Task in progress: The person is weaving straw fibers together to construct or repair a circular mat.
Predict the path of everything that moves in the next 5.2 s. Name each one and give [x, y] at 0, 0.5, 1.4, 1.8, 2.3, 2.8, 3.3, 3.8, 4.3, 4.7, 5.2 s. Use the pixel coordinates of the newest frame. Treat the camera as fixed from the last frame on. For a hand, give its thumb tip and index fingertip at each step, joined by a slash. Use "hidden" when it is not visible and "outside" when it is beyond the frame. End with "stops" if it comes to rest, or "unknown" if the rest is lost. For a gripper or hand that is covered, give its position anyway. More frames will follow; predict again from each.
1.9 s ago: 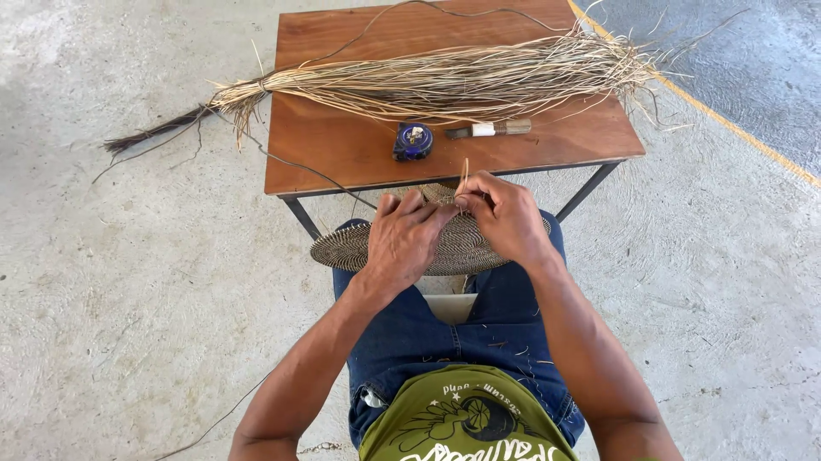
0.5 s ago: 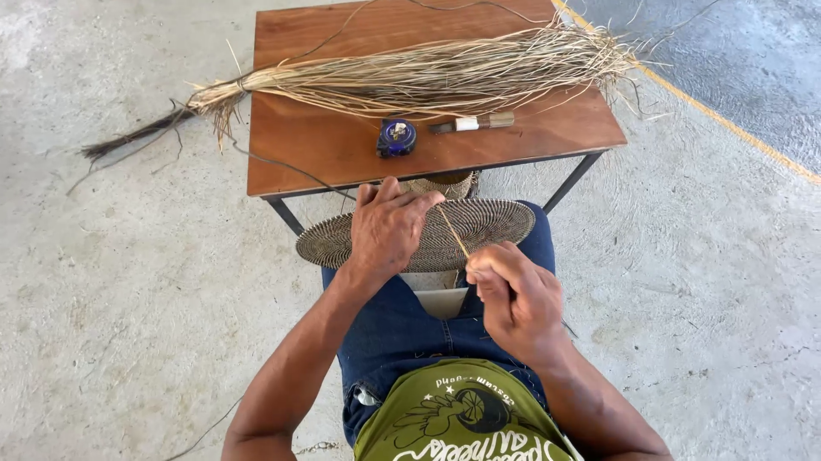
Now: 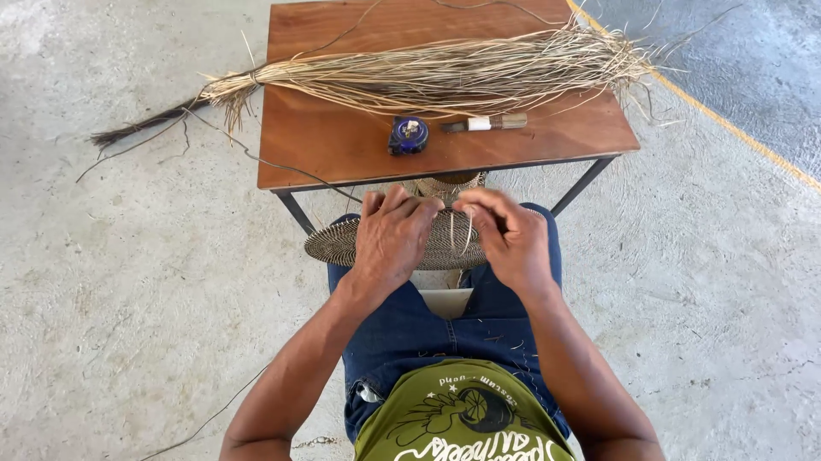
round woven straw mat: [426, 241] [426, 250] [430, 253] [432, 254] [431, 254] [432, 253] [431, 255] [430, 253] [430, 241] [428, 264] [428, 262]
light straw weaving strand: [467, 234] [481, 242] [486, 239] [488, 243] [484, 239] [486, 239] [479, 244] [477, 244] [474, 206] [475, 245] [475, 251]
blue-handled tool: hidden hidden [497, 287] [500, 288] [493, 289] [499, 286] [493, 292] [491, 293] [479, 326] [469, 354] [549, 282]
long dark fiber strand: [282, 166] [261, 185] [254, 184] [254, 184] [251, 184] [256, 181] [257, 181] [254, 180] [282, 162] [239, 206] [254, 191]
left hand: [436, 220]/[437, 204] [436, 237]/[438, 220] [445, 249]/[444, 237] [446, 250]/[445, 237] [446, 251]/[443, 238] [449, 248]/[444, 236] [449, 253]/[445, 240] [447, 253]/[445, 241] [443, 224]/[441, 207] [437, 282]/[441, 263] [443, 267]/[439, 254]
right hand: [477, 208]/[472, 190] [459, 222]/[458, 214] [459, 227]/[450, 235] [457, 230]/[452, 236] [457, 229]/[452, 238] [460, 231]/[453, 236] [458, 235]/[454, 241] [453, 234]/[456, 244] [472, 249]/[467, 241] [464, 277]/[462, 287] [466, 236]/[465, 222]

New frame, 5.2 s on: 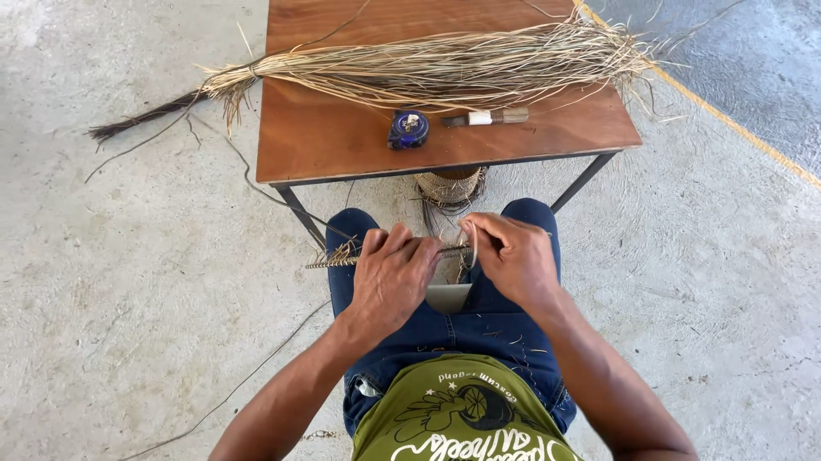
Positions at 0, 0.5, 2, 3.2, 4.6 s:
round woven straw mat: [426, 255] [422, 232] [456, 231] stops
light straw weaving strand: [473, 243] [484, 200] [500, 175] [500, 177] [493, 172]
blue-handled tool: [548, 275] [623, 208] [480, 280] [481, 282] [470, 291]
long dark fiber strand: [249, 182] [225, 177] [260, 186] stops
left hand: [441, 260]/[437, 246] [424, 220]/[416, 215] [462, 234]/[453, 224] [461, 238]/[453, 227] [446, 239]/[442, 223]
right hand: [465, 229]/[464, 214] [638, 139]/[625, 148] [488, 255]/[477, 232] [487, 252]/[472, 233] [475, 258]/[457, 238]

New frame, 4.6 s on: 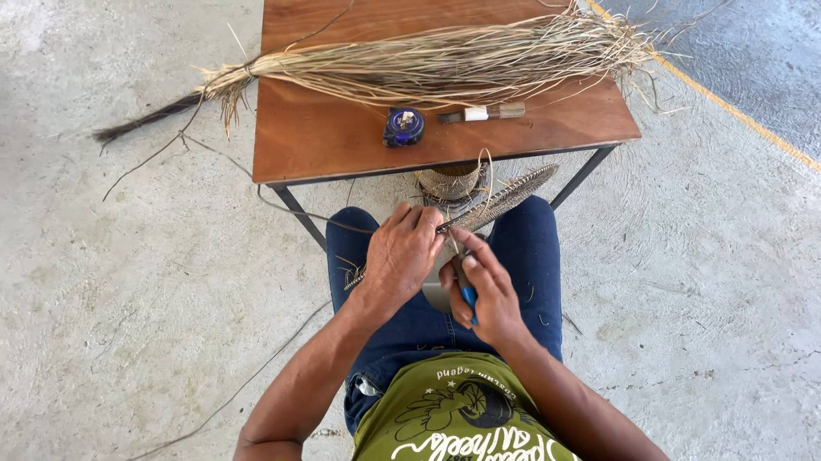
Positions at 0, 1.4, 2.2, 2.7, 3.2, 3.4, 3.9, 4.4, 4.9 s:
round woven straw mat: [452, 229] [416, 231] [425, 244] stops
light straw weaving strand: [488, 169] [475, 166] [480, 223] [487, 225] stops
long dark fiber strand: [258, 187] [275, 147] [241, 177] [245, 181] stops
left hand: [442, 238]/[438, 221] [426, 201]/[423, 194] [430, 232]/[430, 219] [434, 239]/[432, 225] [434, 242]/[432, 229] stops
right hand: [472, 256]/[453, 236] [453, 218]/[457, 199] [472, 198]/[466, 182] [461, 207]/[461, 199] [461, 215]/[458, 206] [457, 220]/[457, 209] stops

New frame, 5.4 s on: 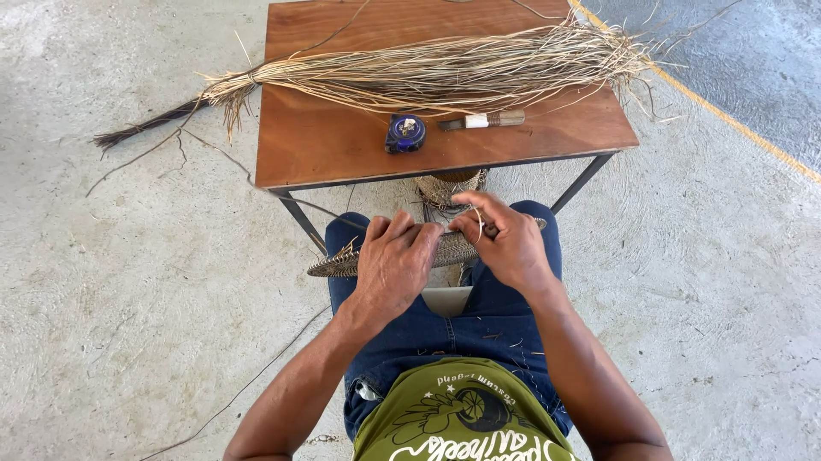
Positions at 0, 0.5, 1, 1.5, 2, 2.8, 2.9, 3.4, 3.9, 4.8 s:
light straw weaving strand: [480, 223] [469, 186] [461, 225] [474, 229] [479, 222] [479, 236] [482, 236] [477, 217] [467, 205] [453, 229]
long dark fiber strand: [251, 183] [268, 165] [265, 166] [261, 173] [254, 181] [253, 185] [253, 185] [260, 177] [267, 167] [258, 175]
left hand: [437, 243]/[438, 230] [438, 215]/[438, 203] [445, 213]/[438, 208] [446, 215]/[436, 215] [435, 235]/[439, 216] [437, 243]/[438, 225] [436, 243]/[439, 224] [443, 236]/[446, 216] [437, 219]/[447, 204] [437, 222]/[435, 208]
right hand: [463, 219]/[461, 195] [451, 223]/[459, 205] [492, 233]/[493, 226] [517, 236]/[523, 235] [464, 205]/[460, 198] [461, 220]/[459, 212] [463, 221]/[460, 214] [459, 213]/[449, 217] [452, 239]/[459, 225] [486, 210]/[484, 205]

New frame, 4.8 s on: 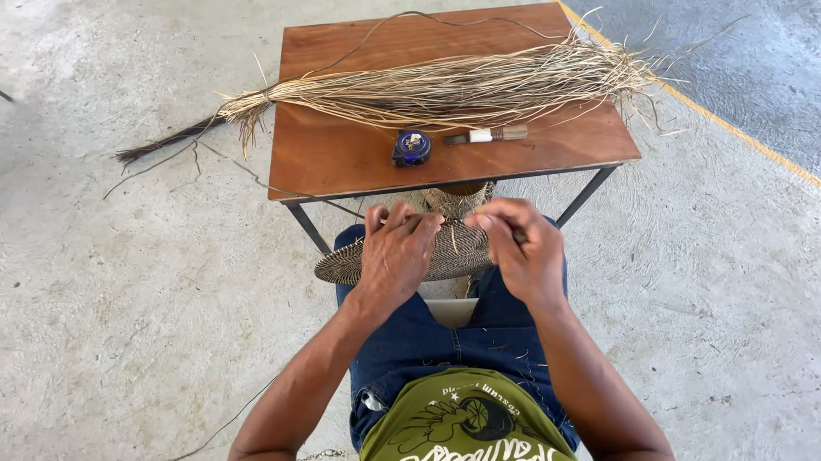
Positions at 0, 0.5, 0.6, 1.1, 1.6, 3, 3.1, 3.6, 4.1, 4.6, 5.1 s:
light straw weaving strand: [454, 237] [472, 236] [472, 236] [470, 245] [461, 230] [459, 227] [463, 229] [464, 242] [463, 231] [452, 237] [446, 257]
left hand: [439, 231]/[437, 217] [438, 240]/[438, 224] [438, 242]/[438, 226] [436, 247]/[439, 230] [436, 239]/[443, 223] [446, 235]/[436, 230] [449, 239]/[438, 231] [436, 249]/[437, 229] [436, 248]/[436, 229] [437, 239]/[443, 222] [440, 237]/[433, 237]
right hand: [486, 218]/[483, 213] [459, 219]/[458, 215] [460, 220]/[457, 217] [458, 225]/[455, 224] [477, 222]/[480, 193] [455, 217]/[448, 207] [453, 217]/[446, 207] [452, 228]/[448, 223] [452, 226]/[441, 232] [445, 249]/[450, 233] [459, 289]/[458, 283]

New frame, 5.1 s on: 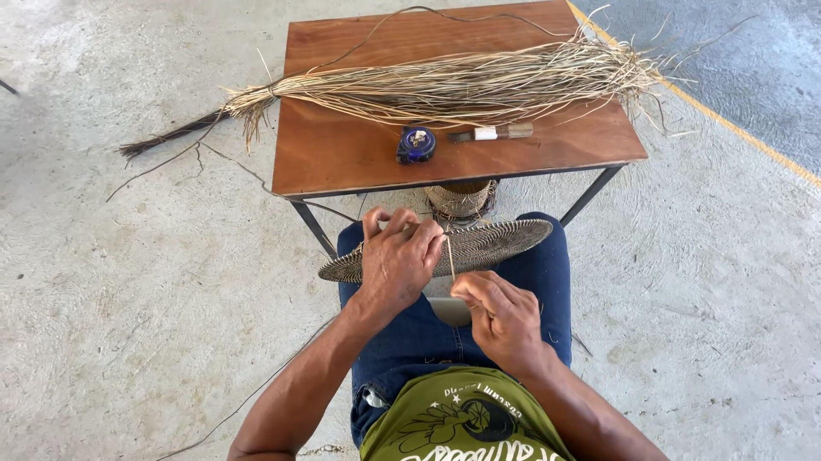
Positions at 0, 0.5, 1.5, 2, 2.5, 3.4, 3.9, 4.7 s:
round woven straw mat: [436, 251] [437, 252] [437, 256] [436, 257] [435, 253] [435, 253] [437, 270] [436, 256]
light straw weaving strand: [450, 256] [461, 221] [461, 240] [458, 243] [450, 233] [431, 268] [453, 307] [442, 262]
long dark fiber strand: [266, 190] [265, 190] [265, 197] [263, 198] [263, 194] [260, 199] [253, 222] [244, 206]
left hand: [444, 236]/[438, 235] [450, 236]/[438, 234] [436, 252]/[439, 231] [436, 252]/[438, 232] [437, 246]/[436, 229] [433, 245]/[428, 238] [414, 294]/[409, 282] [427, 257]/[421, 244]
right hand: [462, 288]/[462, 283] [465, 210]/[454, 200] [455, 233]/[448, 231] [455, 232]/[448, 232] [450, 236]/[439, 229] [436, 317]/[434, 308] [467, 278]/[458, 268] [454, 249]/[449, 241]

